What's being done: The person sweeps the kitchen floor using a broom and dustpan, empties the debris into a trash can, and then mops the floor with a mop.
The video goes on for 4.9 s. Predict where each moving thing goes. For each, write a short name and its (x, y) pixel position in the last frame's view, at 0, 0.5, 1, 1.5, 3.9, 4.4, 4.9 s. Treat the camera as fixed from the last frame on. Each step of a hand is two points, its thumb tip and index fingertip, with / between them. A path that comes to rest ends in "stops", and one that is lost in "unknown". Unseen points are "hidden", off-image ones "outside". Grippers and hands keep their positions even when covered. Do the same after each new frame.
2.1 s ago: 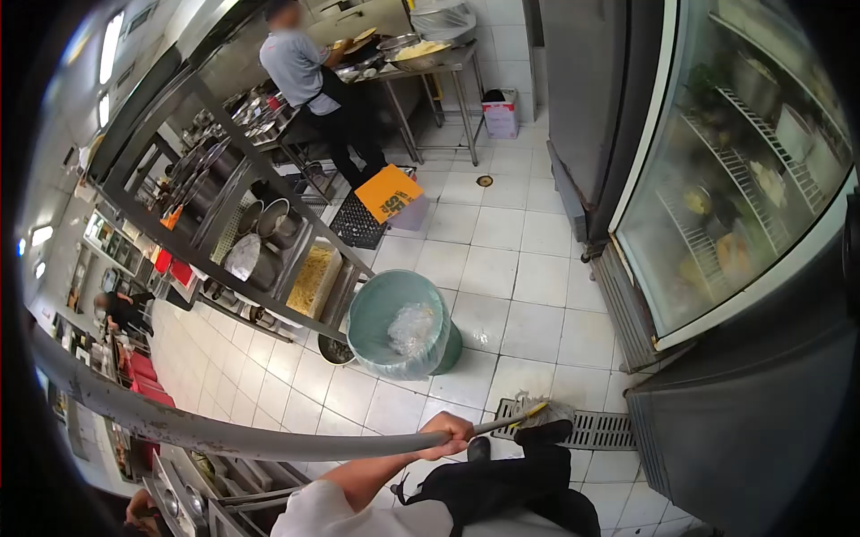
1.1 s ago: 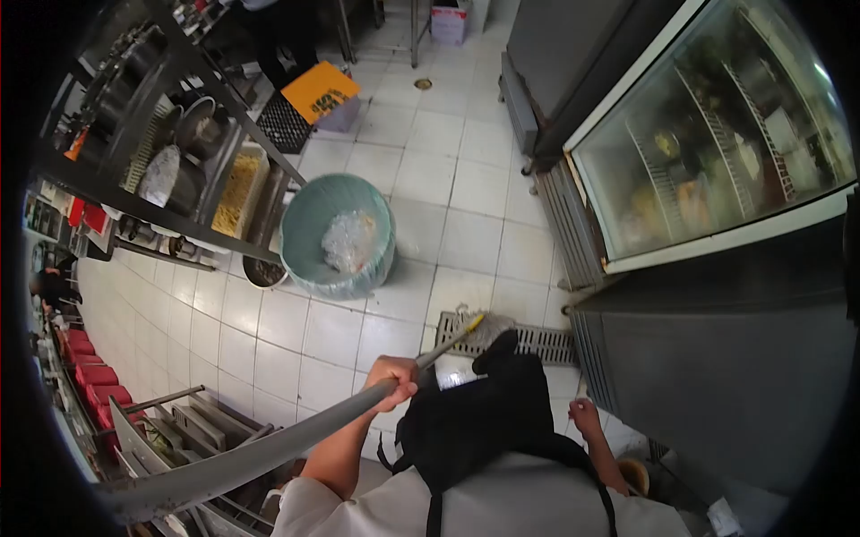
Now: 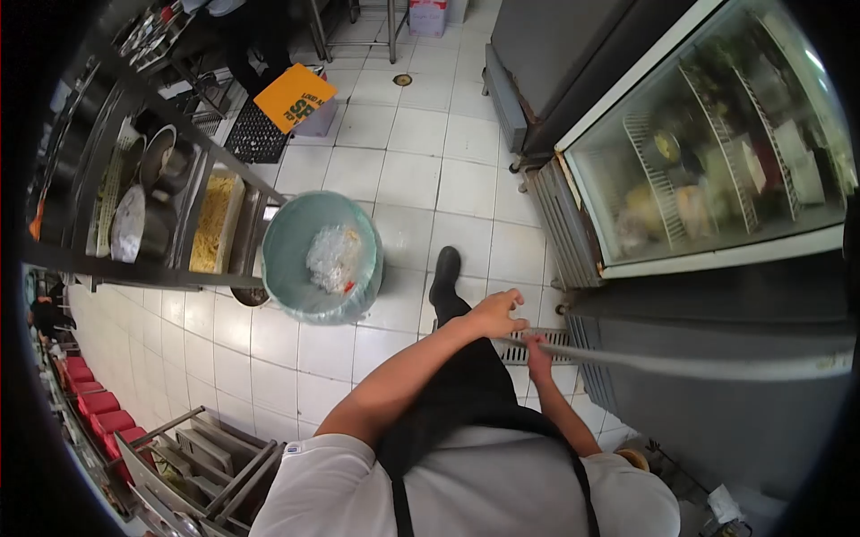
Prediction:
string mop with grey handle and yellow clamp: (571, 353) (697, 337) (635, 226) (550, 125) hidden hidden (521, 103)
left hand: (527, 325)/(517, 303) (398, 174)/(386, 176) (397, 56)/(391, 55) (452, 21)/(450, 22) unknown
right hand: (527, 338)/(527, 344) (564, 247)/(562, 255) (648, 157)/(642, 165) (634, 107)/(630, 120) unknown

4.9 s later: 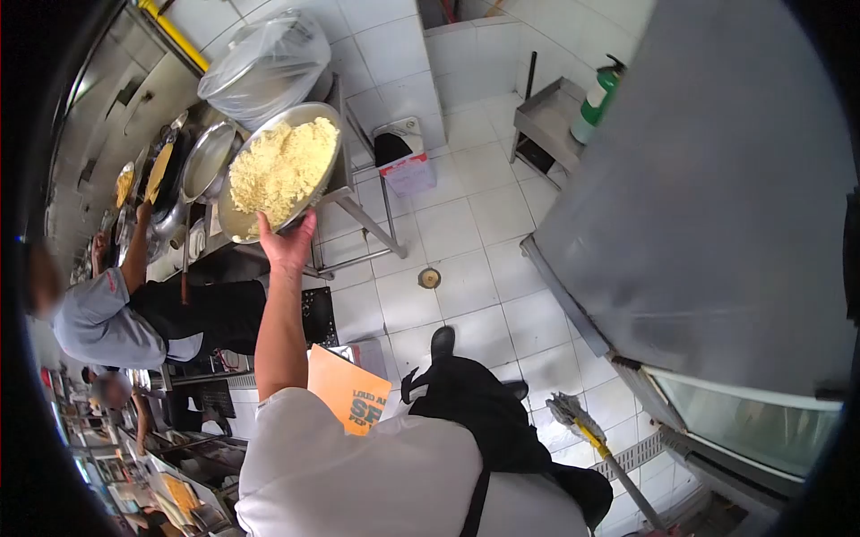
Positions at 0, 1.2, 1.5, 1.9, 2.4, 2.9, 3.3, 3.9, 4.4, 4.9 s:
string mop with grey handle and yellow clamp: (632, 489) hidden hidden outside outside outside outside outside outside outside
large metal bowl of scrambled egg: (281, 172) hidden hidden (298, 162) hidden hidden hidden hidden hidden hidden

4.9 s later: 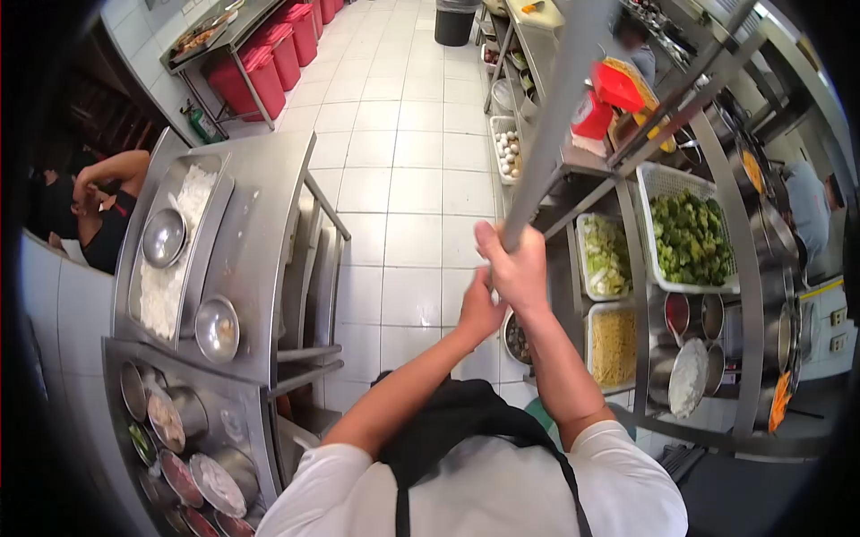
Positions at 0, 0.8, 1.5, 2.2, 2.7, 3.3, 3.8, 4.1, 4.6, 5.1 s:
string mop with grey handle and yellow clamp: (517, 222) (430, 4) outside outside outside outside outside outside outside outside
left hand: (508, 295)/(493, 274) (448, 31)/(437, 33) (428, 10)/(422, 12) outside outside outside outside outside outside outside
right hand: (489, 224)/(499, 243) outside outside outside outside outside outside outside outside outside

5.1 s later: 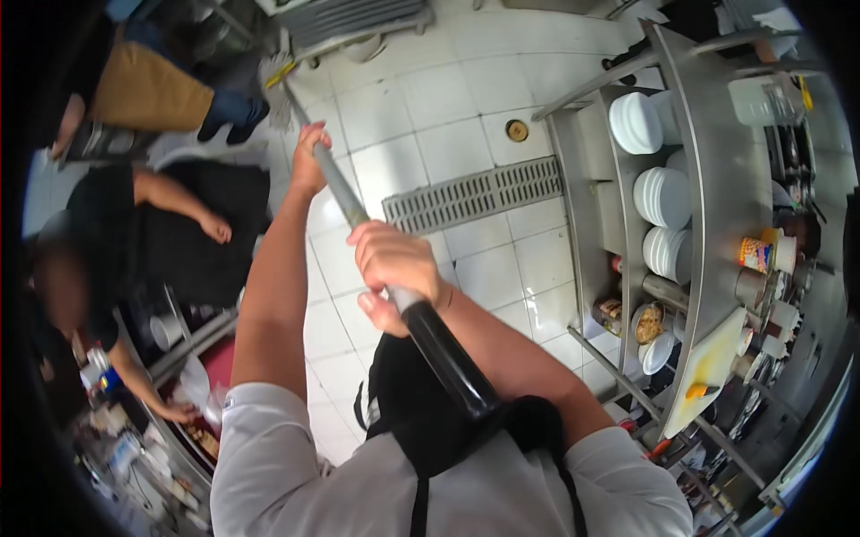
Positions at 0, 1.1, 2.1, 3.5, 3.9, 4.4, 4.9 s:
string mop with grey handle and yellow clamp: (332, 175) (658, 236) (400, 228) (598, 2) outside outside (642, 73)
left hand: (323, 145)/(324, 145) (604, 198)/(591, 195) (388, 187)/(377, 187) (574, 21)/(568, 17) outside (539, 21)/(531, 13) (582, 133)/(571, 118)
right hand: (370, 294)/(387, 288) (773, 474)/(758, 446) (471, 337)/(484, 342) (714, 32)/(702, 49) outside (658, 9)/(662, 15) unknown

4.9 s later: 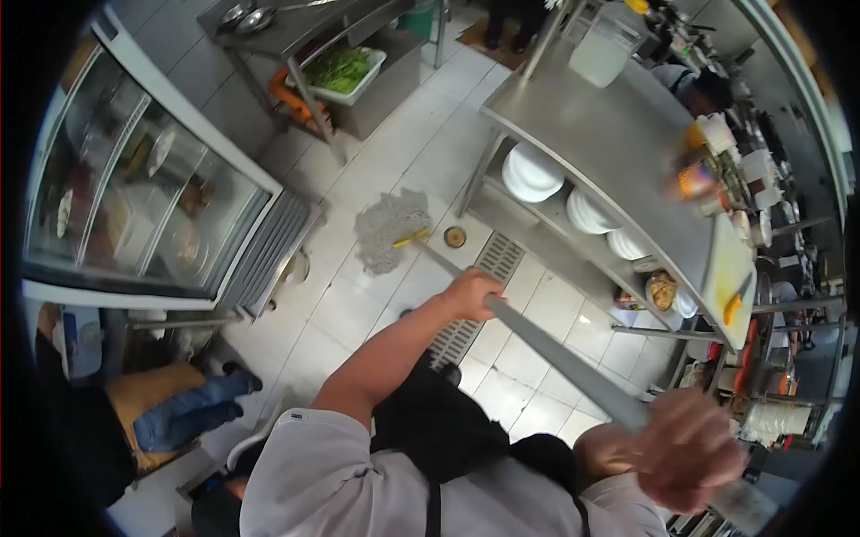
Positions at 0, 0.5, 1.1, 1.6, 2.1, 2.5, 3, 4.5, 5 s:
string mop with grey handle and yellow clamp: (508, 314) (404, 164) (401, 90) (451, 49) (446, 29) outside (426, 8) (401, 29) (382, 10)
left hand: (502, 303)/(488, 300) (426, 176)/(417, 167) (439, 136)/(427, 134) (456, 78)/(460, 68) (466, 62)/(459, 59) (442, 50)/(427, 53) (458, 52)/(448, 50) (422, 70)/(419, 66) (420, 68)/(407, 67)
right hand: (685, 508)/(678, 476) (405, 205)/(411, 215) (343, 27)/(370, 43) (430, 33)/(437, 37) outside/(436, 2) outside outside outside outside

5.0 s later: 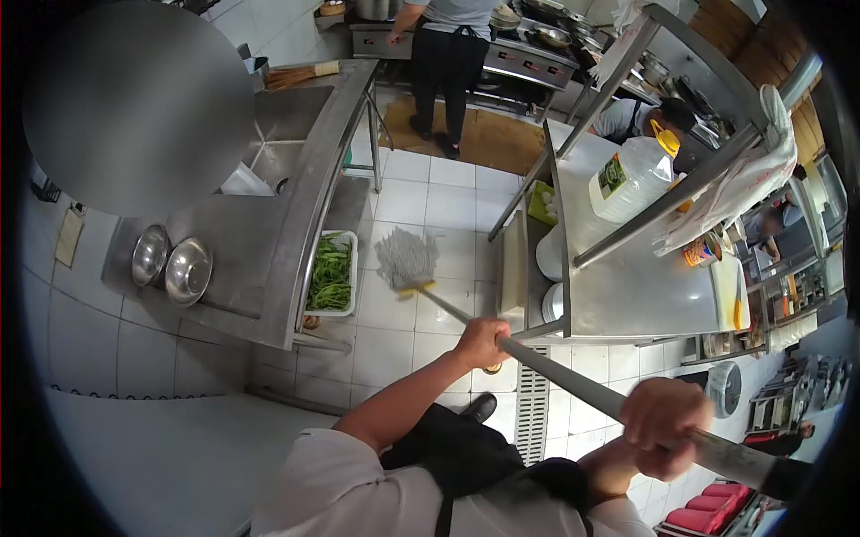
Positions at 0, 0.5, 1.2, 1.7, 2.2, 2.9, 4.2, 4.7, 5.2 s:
string mop with grey handle and yellow clamp: (517, 350) (485, 300) (498, 107) (457, 55) (437, 33) (433, 29) (490, 109) (481, 135) (513, 231)
left hand: (520, 341)/(499, 340) (492, 296)/(478, 299) (501, 150)/(490, 153) (473, 95)/(464, 98) (459, 65)/(450, 69) (457, 62)/(447, 65) (494, 165)/(482, 162) (483, 188)/(472, 181) (502, 268)/(488, 255)
right hand: (684, 449)/(669, 432) (580, 404)/(600, 379) (572, 36)/(576, 45) outside outside outside (557, 29)/(566, 49) (560, 67)/(559, 88) (621, 231)/(617, 243)

